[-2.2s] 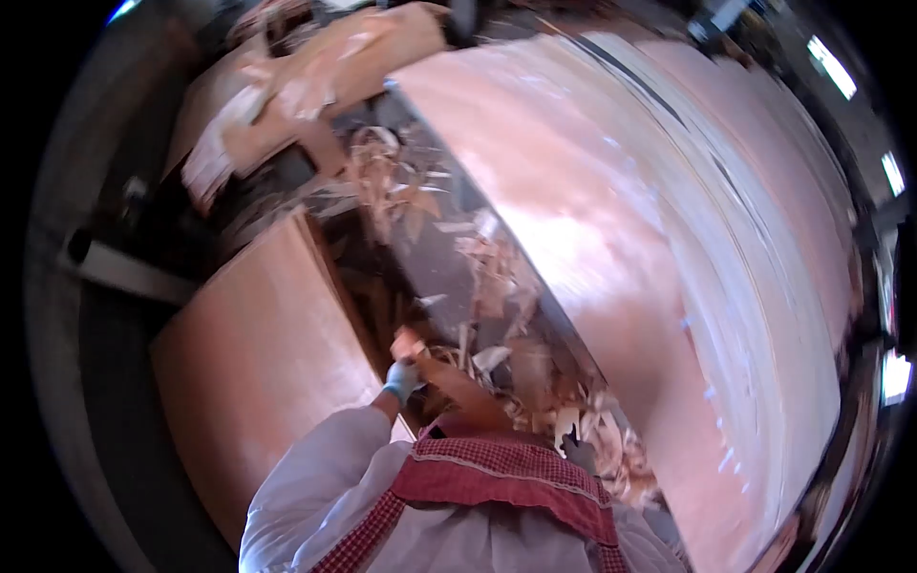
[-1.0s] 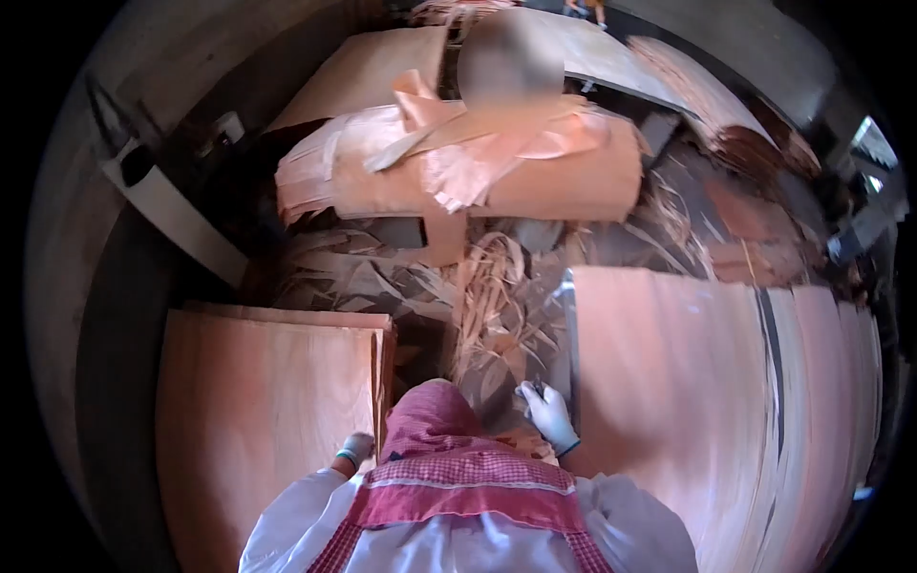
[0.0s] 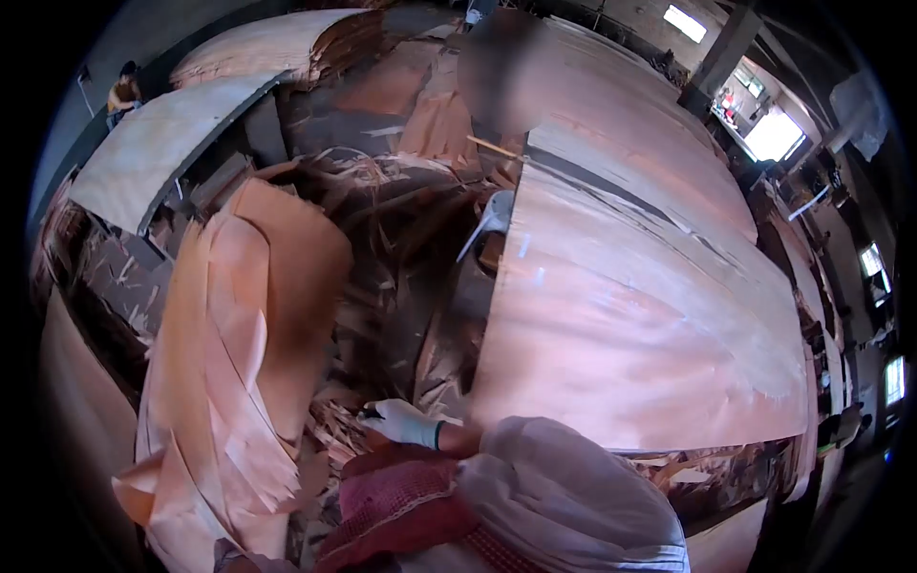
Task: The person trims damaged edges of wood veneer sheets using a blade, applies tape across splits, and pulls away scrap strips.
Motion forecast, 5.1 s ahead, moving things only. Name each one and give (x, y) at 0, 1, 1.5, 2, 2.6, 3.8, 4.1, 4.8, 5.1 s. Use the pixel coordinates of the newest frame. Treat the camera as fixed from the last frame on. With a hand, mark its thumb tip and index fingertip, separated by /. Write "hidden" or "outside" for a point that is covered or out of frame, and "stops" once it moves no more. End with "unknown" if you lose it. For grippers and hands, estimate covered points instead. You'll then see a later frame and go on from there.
small dark trimming knife: (370, 414) (429, 247) (512, 212) (508, 266) hidden (495, 304) (494, 310) (500, 304) (506, 307)
long thin bamboo stick: (638, 212) (638, 212) (638, 212) (605, 214) (649, 230) (649, 210) (625, 203) (651, 207) (649, 209)
wide veneer sheet with white tape patches: (630, 308) (630, 308) (630, 308) (619, 291) (646, 303) (655, 274) (634, 266) (656, 264) (653, 263)
left hand: (289, 497)/(305, 483) (298, 123)/(320, 123) (469, 121)/(476, 114) (519, 151)/(512, 153) (531, 163)/(527, 166) (535, 148)/(537, 151) (538, 140)/(542, 146) (530, 158)/(528, 166) (532, 165)/(528, 171)
right hand: (365, 421)/(368, 415) (419, 244)/(424, 248) (505, 205)/(505, 216) (509, 260)/(505, 261) (495, 313)/(493, 312) (507, 302)/(502, 304) (505, 308)/(501, 307) (509, 301)/(506, 303) (513, 302)/(512, 305)

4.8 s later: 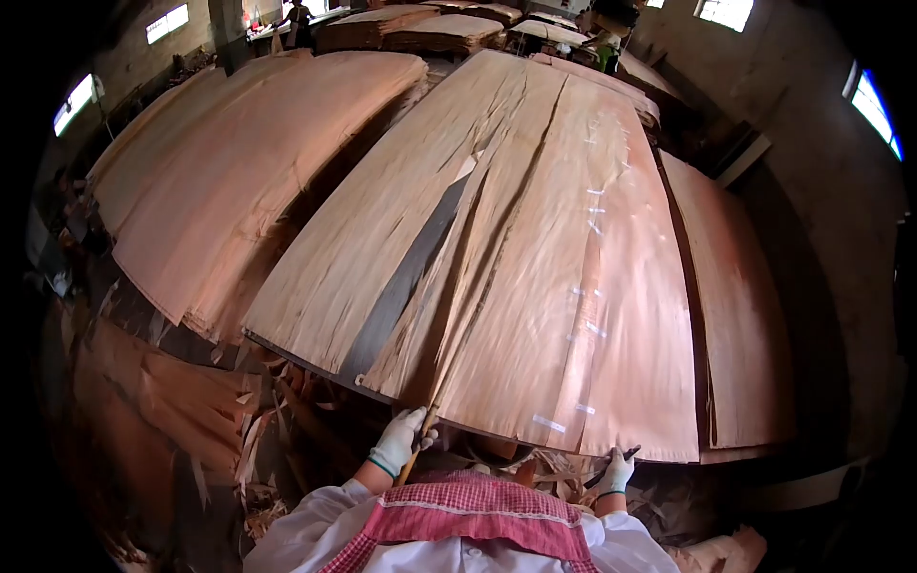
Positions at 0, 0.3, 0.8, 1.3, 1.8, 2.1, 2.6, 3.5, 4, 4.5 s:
small dark trimming knife: (625, 456) (625, 449) (629, 451) (625, 448) (618, 464) (526, 441) (463, 389) (298, 395) (402, 377) (520, 390)
long thin bamboo stick: (507, 229) (506, 233) (500, 232) (503, 227) (480, 254) (465, 246) (475, 214) stops
wide veneer sheet with white tape patches: (573, 258) (572, 261) (571, 260) (572, 257) (556, 263) (536, 263) (536, 263) (536, 263) (512, 248) (538, 243)
left hand: (422, 409)/(428, 409) (428, 403)/(434, 409) (420, 401)/(419, 402) (424, 399)/(423, 400) (415, 431)/(417, 443) (404, 443)/(404, 452) (368, 479)/(376, 471) (287, 505)/(291, 505) (257, 470)/(263, 471) (264, 444)/(269, 447)
right hand: (616, 446)/(619, 448) (615, 441)/(618, 442) (618, 443)/(624, 443) (614, 441)/(616, 444) (614, 451)/(605, 459) (523, 427)/(515, 441) (444, 369)/(449, 376) (296, 401)/(299, 392) (396, 380)/(407, 384) (504, 389)/(516, 390)

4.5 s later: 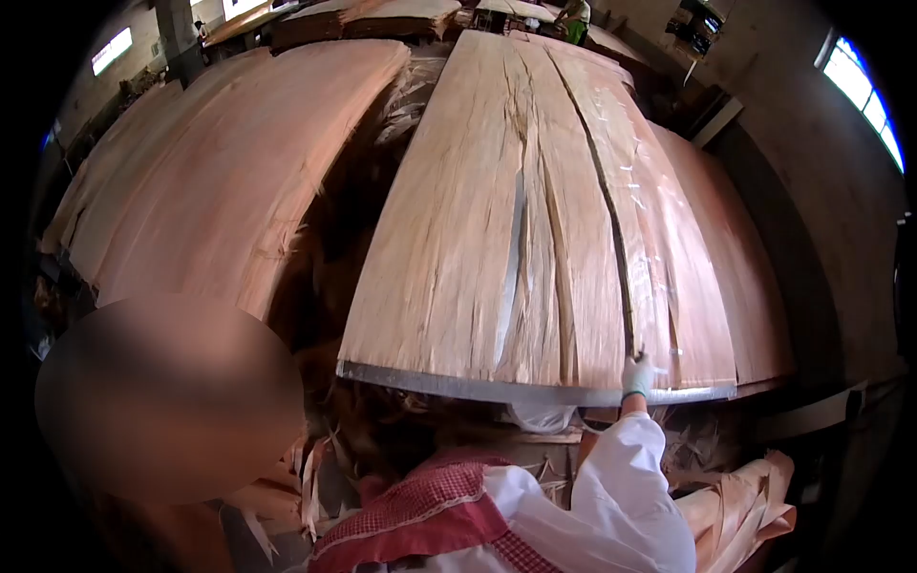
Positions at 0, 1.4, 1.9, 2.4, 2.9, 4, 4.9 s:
small dark trimming knife: (639, 357) (194, 330) (192, 290) (193, 274) (170, 323) hidden (260, 466)
wide veneer sheet with white tape patches: (628, 229) (577, 234) stops
long pinkish veneer strip: (211, 449) (211, 449) (211, 449) (218, 429) (137, 420) (150, 441) (165, 390)
left hand: (391, 488)/(394, 487) (253, 486)/(259, 489) (257, 450)/(260, 453) (269, 436)/(271, 438) (178, 427)/(183, 426) (206, 436)/(194, 420) unknown
right hand: (627, 359)/(634, 358) (190, 332)/(188, 325) (194, 292)/(188, 288) (204, 281)/(200, 276) (170, 329)/(168, 322) (250, 450)/(264, 435) (254, 432)/(247, 445)

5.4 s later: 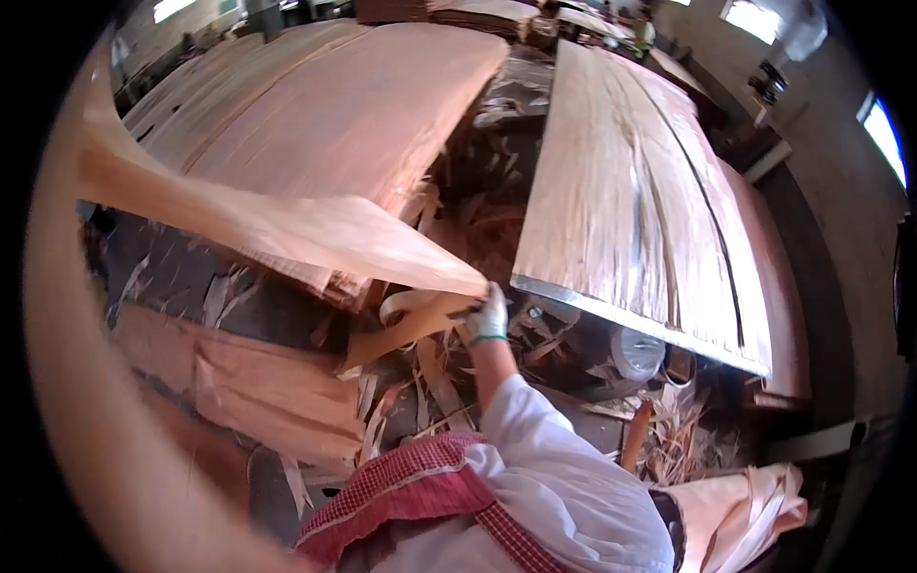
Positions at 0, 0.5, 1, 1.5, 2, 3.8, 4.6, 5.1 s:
small dark trimming knife: (467, 311) (712, 423) (741, 306) (743, 189) (726, 99) (640, 135) (615, 119) (608, 116)
long pinkish veneer strip: (244, 222) (467, 174) (505, 114) (501, 13) (590, 41) (633, 84) (630, 119) (631, 126)
left hand: (86, 146)/(98, 139) (399, 119)/(408, 122) (475, 146)/(475, 156) (505, 51)/(508, 57) (544, 44)/(545, 48) (621, 73)/(621, 77) (615, 71)/(614, 74) (613, 78)/(612, 83)
right hand: (494, 282)/(480, 283) (740, 421)/(742, 413) (822, 285)/(830, 289) (766, 151)/(779, 155) (723, 87)/(737, 96) (652, 134)/(650, 137) (628, 123)/(625, 124) (622, 121)/(619, 122)

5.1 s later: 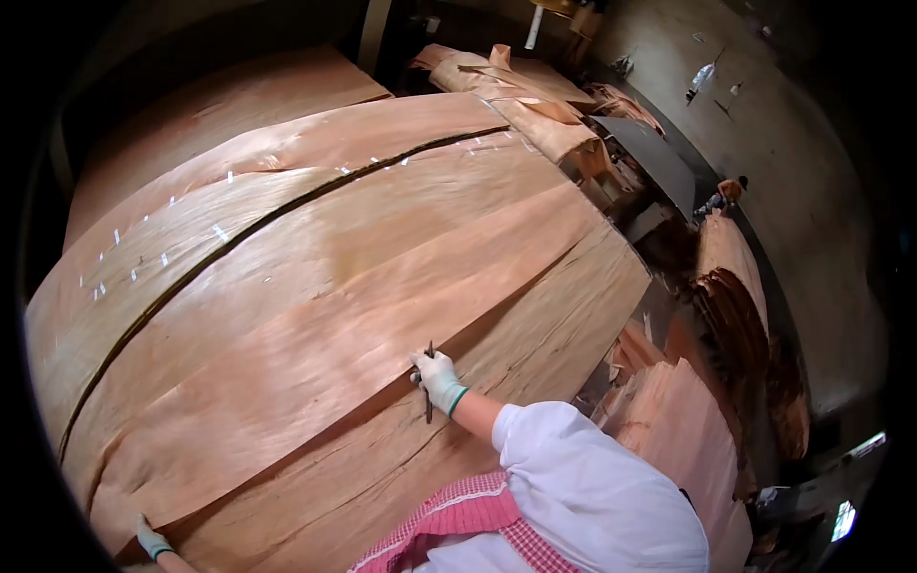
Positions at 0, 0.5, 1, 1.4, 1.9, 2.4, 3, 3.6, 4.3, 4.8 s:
small dark trimming knife: (428, 381) (471, 338) (561, 263) (579, 247) (581, 252) (527, 267) (410, 300) (282, 425) (276, 424) (278, 414)
long pinkish veneer strip: (344, 344) (375, 338) (457, 286) (503, 258) (510, 246) (448, 296) (302, 389) (186, 477) (118, 491) (153, 477)
left hand: (130, 503)/(136, 500) (157, 522)/(160, 536) (334, 416)/(338, 411) (320, 391)/(324, 389) (327, 388)/(329, 389) (352, 422)/(349, 425) (309, 414)/(298, 413) (163, 527)/(169, 528) unknown
right hand: (415, 346)/(418, 352) (470, 308)/(470, 315) (557, 242)/(557, 246) (572, 240)/(573, 245) (578, 245)/(576, 250) (578, 239)/(570, 241) (401, 306)/(396, 301) (288, 425)/(267, 413) (286, 423)/(256, 410) (289, 418)/(264, 406)

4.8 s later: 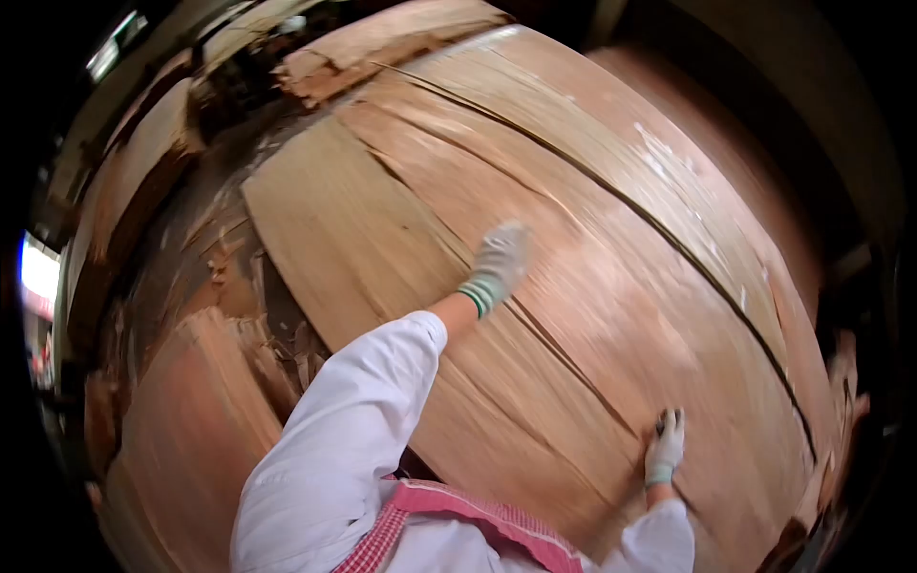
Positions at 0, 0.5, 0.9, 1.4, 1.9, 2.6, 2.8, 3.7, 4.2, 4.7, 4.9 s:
small dark trimming knife: (663, 423) (696, 397) (497, 201) (378, 124) (464, 227) (690, 482) (695, 494) (731, 549) outside (767, 563) (762, 571)
long pinkish veneer strip: (566, 286) (561, 328) stops
left hand: (529, 251)/(529, 229) (481, 207)/(478, 189) (380, 132)/(381, 120) (375, 130)/(373, 111) (454, 168)/(463, 150) (573, 320)/(582, 301) (582, 319)/(591, 301) (747, 535)/(755, 526) (738, 534)/(745, 525) (744, 541)/(753, 529) outside
right hand: (660, 432)/(669, 410) (688, 392)/(682, 403) (495, 204)/(503, 213) (381, 125)/(386, 130) (472, 235)/(475, 241) (690, 487)/(690, 487) (698, 503)/(701, 503) (732, 552)/(731, 551) outside (765, 566)/(767, 562) outside/(761, 570)

